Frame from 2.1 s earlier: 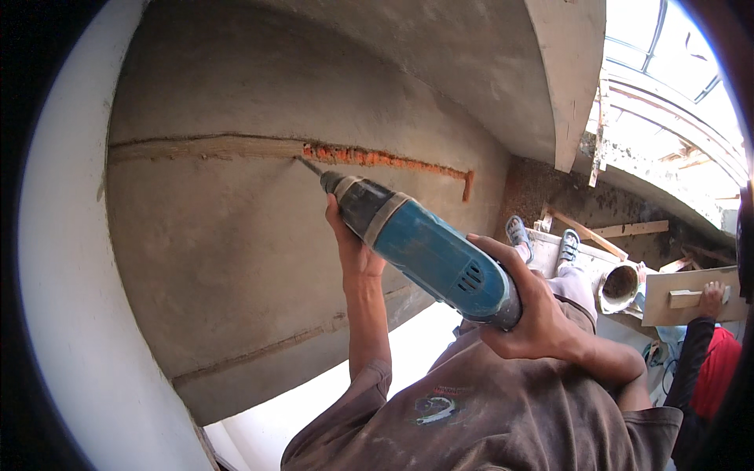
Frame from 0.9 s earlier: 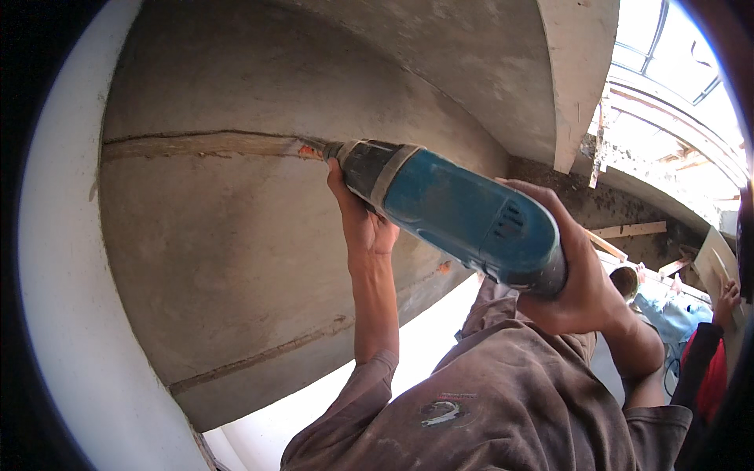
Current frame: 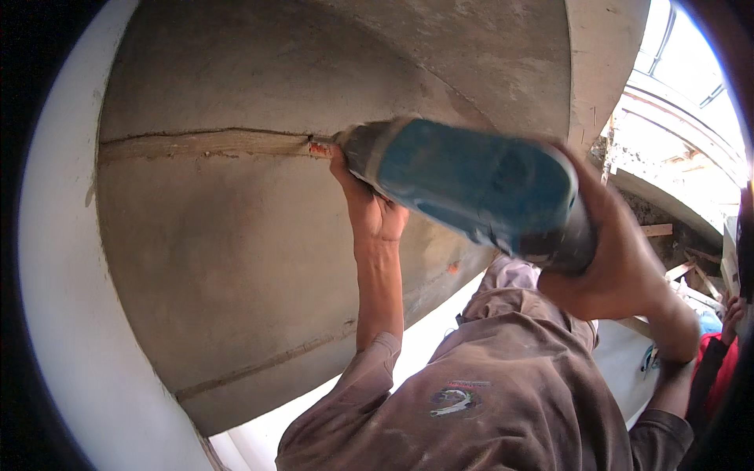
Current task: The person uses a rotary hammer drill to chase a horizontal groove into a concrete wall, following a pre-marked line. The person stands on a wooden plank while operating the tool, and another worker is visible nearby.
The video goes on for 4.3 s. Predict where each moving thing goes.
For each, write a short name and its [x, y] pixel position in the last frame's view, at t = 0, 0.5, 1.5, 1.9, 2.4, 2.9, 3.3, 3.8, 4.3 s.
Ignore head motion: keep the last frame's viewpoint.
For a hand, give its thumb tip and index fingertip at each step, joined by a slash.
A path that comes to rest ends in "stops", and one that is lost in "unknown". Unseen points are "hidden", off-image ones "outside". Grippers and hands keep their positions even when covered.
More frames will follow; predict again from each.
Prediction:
blue and black rotary hammer drill: [454, 183] [435, 275] [440, 258] [473, 207] [436, 163] [467, 239] [438, 263] [431, 244] [475, 216]
left hand: [333, 164]/[361, 134] [325, 217]/[379, 194] [329, 208]/[376, 189] [332, 171]/[370, 147] [303, 158]/[346, 126] [348, 189]/[391, 169] [323, 210]/[373, 188] [325, 203]/[366, 183] [345, 180]/[388, 157]
right hand: [541, 267]/[540, 139] [515, 370]/[508, 264] [499, 360]/[485, 255] [566, 310]/[545, 188] [545, 249]/[508, 114] [548, 331]/[529, 233] [523, 350]/[513, 252] [505, 334]/[491, 236] [561, 314]/[551, 205]

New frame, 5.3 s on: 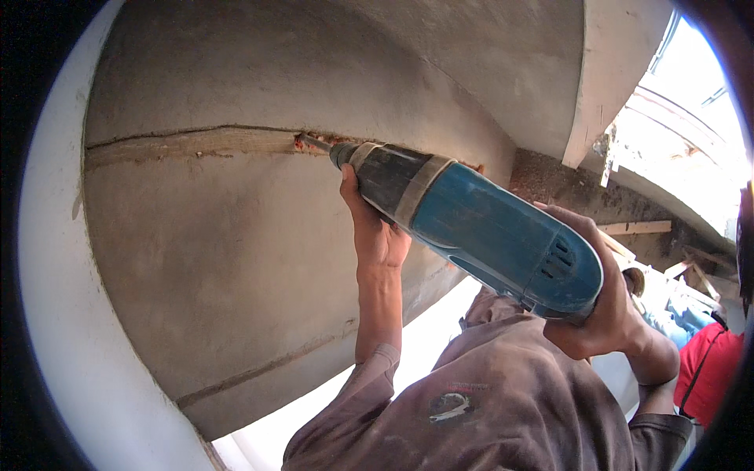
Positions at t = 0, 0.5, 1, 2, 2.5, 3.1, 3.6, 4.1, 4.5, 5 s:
blue and black rotary hammer drill: [465, 218] [453, 278] [419, 284] [498, 160] [420, 143] [439, 284] [387, 311] [387, 296] [409, 285] [506, 264]
left hand: [337, 178]/[378, 156] [326, 220]/[376, 194] [314, 222]/[370, 196] [309, 144]/[359, 114] [279, 153]/[327, 116] [307, 225]/[362, 196] [282, 240]/[345, 193] [276, 221]/[342, 184] [289, 228]/[353, 197] [363, 213]/[410, 184]
right hand: [555, 323]/[538, 214] [533, 378]/[536, 278] [498, 382]/[489, 290] [611, 281]/[627, 145] [560, 268]/[548, 112] [522, 374]/[523, 289] [475, 414]/[449, 325] [478, 392]/[452, 296] [493, 387]/[480, 285] [577, 365]/[590, 267]

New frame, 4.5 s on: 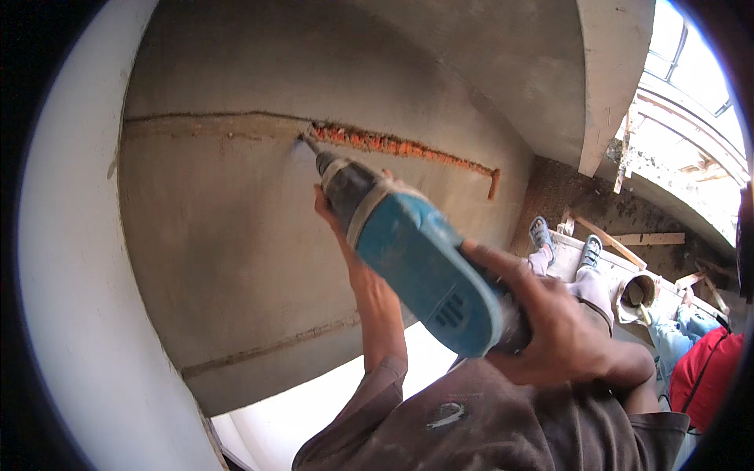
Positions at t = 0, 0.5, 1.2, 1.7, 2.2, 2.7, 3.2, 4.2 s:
blue and black rotary hammer drill: [410, 247] [500, 230] [486, 131] [453, 94] [521, 203] [502, 144] [463, 193] [472, 244]
left hand: [306, 197]/[367, 174] [373, 183]/[418, 162] [318, 122]/[362, 102] [296, 125]/[336, 90] [374, 141]/[418, 130] [367, 120]/[401, 114] [357, 151]/[390, 141] [393, 188]/[421, 185]
right hand: [486, 353]/[470, 239] [572, 337]/[579, 230] [569, 235]/[598, 121] [530, 195]/[550, 49] [583, 308]/[595, 187] [576, 222]/[563, 134] [529, 268]/[528, 181] [505, 308]/[520, 251]

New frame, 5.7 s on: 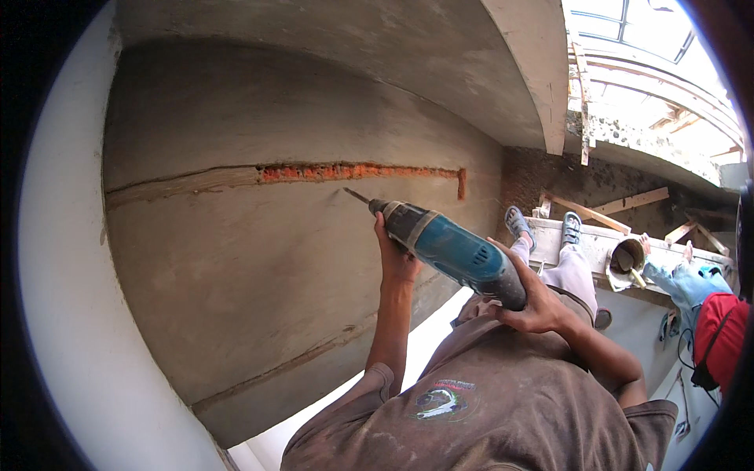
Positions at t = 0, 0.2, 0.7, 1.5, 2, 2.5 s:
blue and black rotary hammer drill: [448, 245] [451, 251] [417, 263] [386, 256] [454, 259] [460, 274]
left hand: [376, 215]/[406, 209] [378, 216]/[406, 208] [348, 223]/[385, 210] [332, 217]/[369, 202] [415, 233]/[447, 231] [433, 253]/[462, 254]
right hand: [498, 315]/[493, 241] [503, 319]/[495, 246] [476, 337]/[461, 259] [437, 326]/[421, 249] [485, 319]/[481, 255] [478, 317]/[482, 262]

